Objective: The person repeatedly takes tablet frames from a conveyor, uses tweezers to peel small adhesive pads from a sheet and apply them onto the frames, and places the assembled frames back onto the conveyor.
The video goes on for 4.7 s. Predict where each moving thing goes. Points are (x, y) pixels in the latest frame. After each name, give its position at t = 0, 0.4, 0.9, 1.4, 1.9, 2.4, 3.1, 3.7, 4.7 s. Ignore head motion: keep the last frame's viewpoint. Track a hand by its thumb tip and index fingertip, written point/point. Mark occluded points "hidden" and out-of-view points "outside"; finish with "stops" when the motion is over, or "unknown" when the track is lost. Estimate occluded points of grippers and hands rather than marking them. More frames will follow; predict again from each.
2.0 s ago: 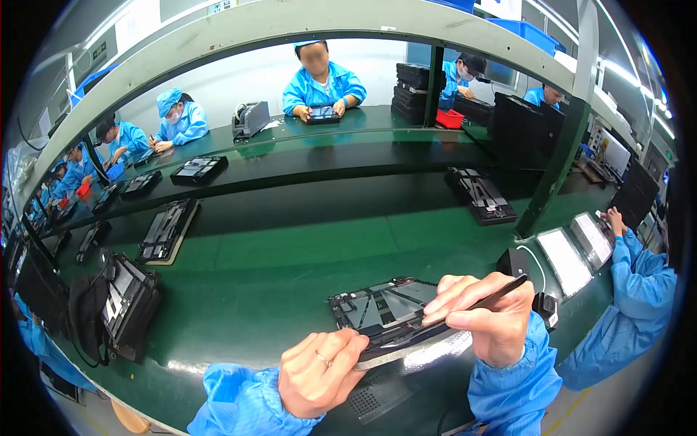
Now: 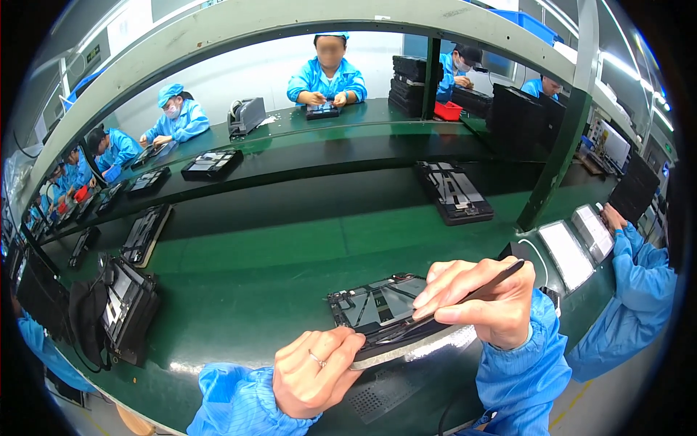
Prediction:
black tweezers: (466, 300) (463, 302) (459, 304) (458, 307) (454, 315) (449, 320) (449, 316) (449, 310) (478, 244)
black tablet frame on a white-edged pad: (392, 312) (391, 310) (388, 313) (386, 313) (381, 318) (376, 319) (378, 313) (381, 310) (420, 289)
left hand: (351, 369)/(360, 336) (346, 363)/(356, 337) (344, 364)/(353, 338) (344, 370)/(352, 339) (343, 372)/(349, 341) (334, 369)/(344, 342) (336, 366)/(345, 340) (341, 365)/(348, 339) (354, 313)/(341, 275)

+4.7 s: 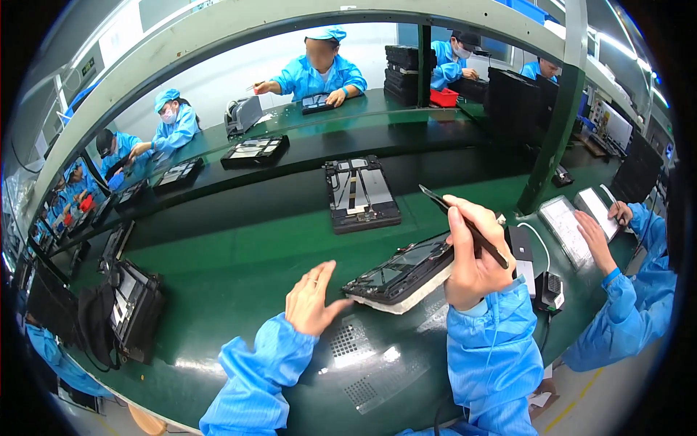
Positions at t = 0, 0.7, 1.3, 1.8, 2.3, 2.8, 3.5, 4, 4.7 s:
black tweezers: (464, 225) (447, 228) (437, 387) (435, 380) (450, 359) (444, 311) (443, 301) (442, 301) (459, 304)
black tablet frame on a white-edged pad: (405, 272) (404, 289) (395, 325) (392, 326) (397, 321) (404, 307) (401, 299) stops
left hand: (350, 300)/(336, 263) (346, 341)/(342, 314) (380, 389)/(376, 386) (382, 395)/(376, 388) (376, 387)/(377, 379) (365, 367)/(359, 342) (367, 358)/(362, 332) unknown
right hand: (449, 218)/(456, 204) (460, 219)/(458, 217) (426, 394)/(425, 387) (428, 387)/(425, 381) (448, 360)/(446, 359) (441, 312)/(437, 307) (441, 301)/(438, 296) (437, 303)/(433, 299) (457, 312)/(457, 299)

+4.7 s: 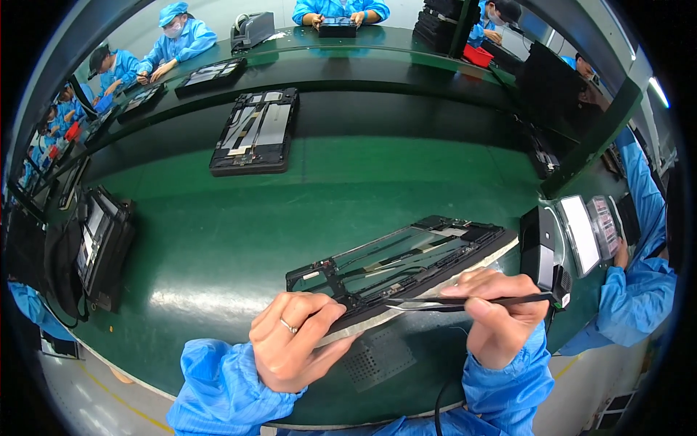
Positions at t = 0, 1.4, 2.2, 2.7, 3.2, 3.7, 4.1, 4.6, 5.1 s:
black tweezers: (468, 302) (452, 290) (405, 332) (499, 309) (477, 305) (452, 301) (446, 295) (449, 314) (443, 333)
black tablet frame on a white-edged pad: (396, 269) hidden (394, 262) (373, 170) (310, 119) (265, 132) stops
black tablet frame: (256, 132) (256, 132) (256, 132) (256, 132) (256, 132) (180, 144) (179, 138) (173, 188) (187, 296)
right hand: (462, 309)/(468, 295) (446, 297)/(439, 287) (414, 348)/(429, 340) (482, 309)/(500, 299) (462, 307)/(463, 301) (445, 301)/(449, 297) (439, 296)/(443, 293) (443, 316)/(447, 311) (434, 337)/(440, 327)

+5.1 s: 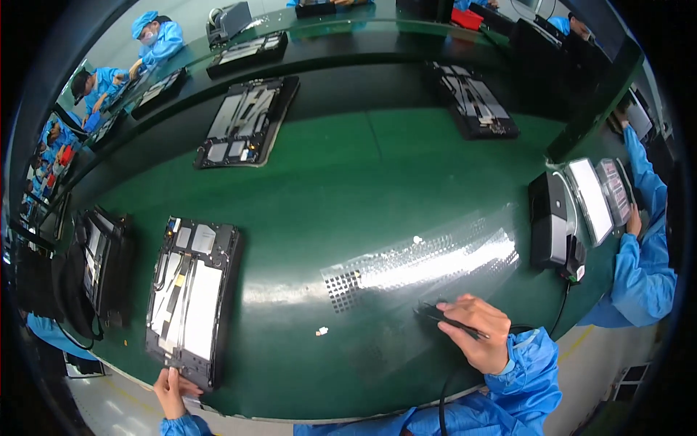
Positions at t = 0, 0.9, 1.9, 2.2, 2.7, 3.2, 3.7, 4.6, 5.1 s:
black tweezers: (452, 322) (434, 292) (434, 283) (462, 246) (487, 126) (483, 127) (602, 213) (597, 249) (600, 252)
black tablet frame: (192, 300) (209, 289) stops
black tablet frame: (472, 100) (472, 100) (472, 100) (472, 100) (472, 100) (430, 92) (547, 171) (575, 227) (568, 226)
right hand: (443, 325)/(449, 315) (424, 298)/(422, 287) (427, 288)/(427, 281) (472, 240)/(472, 234) (494, 122)/(494, 121) (495, 123)/(491, 121) (609, 204)/(604, 196) (585, 256)/(590, 238) (586, 261)/(593, 239)

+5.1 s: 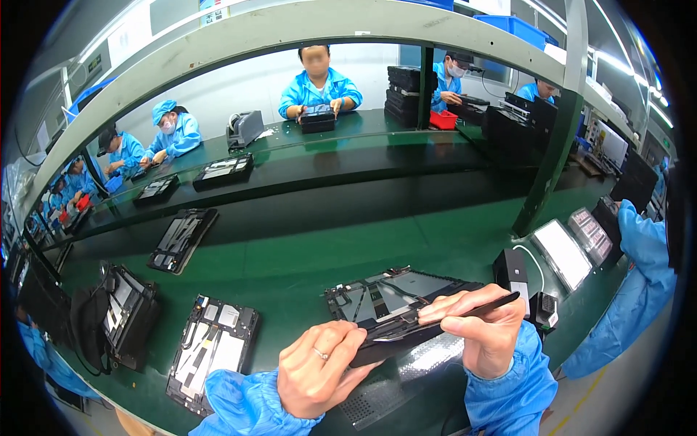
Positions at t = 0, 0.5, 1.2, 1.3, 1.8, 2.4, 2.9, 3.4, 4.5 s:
black tweezers: (460, 316) (456, 320) (511, 236) (516, 234) (451, 237) (414, 400) (414, 397) (432, 371) (436, 326)
black tablet frame: (401, 305) (397, 308) (436, 280) (432, 280) (405, 303) (390, 331) (389, 331) (395, 328) (394, 325)
left hand: (362, 362)/(361, 331) (361, 363)/(359, 338) (366, 321)/(358, 278) (357, 315)/(352, 278) (334, 350)/(340, 317) (371, 389)/(365, 390) (374, 392)/(366, 390) (363, 389)/(362, 373) (343, 391)/(341, 361)
right hand: (446, 324)/(448, 309) (441, 327)/(442, 315) (502, 235)/(506, 227) (511, 231)/(514, 223) (474, 239)/(470, 234) (403, 407)/(402, 400) (402, 405)/(401, 399) (432, 372)/(433, 365) (434, 330)/(432, 322)

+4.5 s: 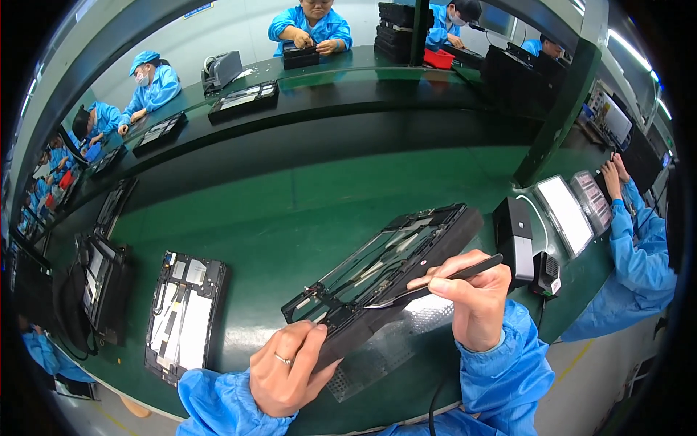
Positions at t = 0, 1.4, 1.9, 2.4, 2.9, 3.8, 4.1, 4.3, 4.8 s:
black tweezers: (438, 283) (458, 323) (408, 325) (374, 334) (378, 321) (249, 378) (278, 372) (313, 348) (432, 265)
black tablet frame: (185, 316) (185, 316) (185, 316) (185, 316) (185, 316) (207, 323) (210, 331) (223, 321) (268, 290)
black tablet frame: (383, 278) (289, 195) (208, 181) stops
left hand: (326, 360)/(322, 325) (262, 244)/(263, 217) (285, 254)/(275, 219) (330, 388)/(335, 353) (336, 385)/(339, 349) (199, 375)/(175, 361) (229, 401)/(195, 379) (232, 397)/(207, 375) (276, 363)/(239, 336)
right hand: (435, 288)/(433, 277) (444, 330)/(453, 318) (396, 331)/(398, 319) (366, 338)/(366, 332) (375, 322)/(374, 318) (249, 381)/(246, 378) (281, 367)/(279, 363) (314, 340)/(316, 330) (439, 260)/(445, 245)

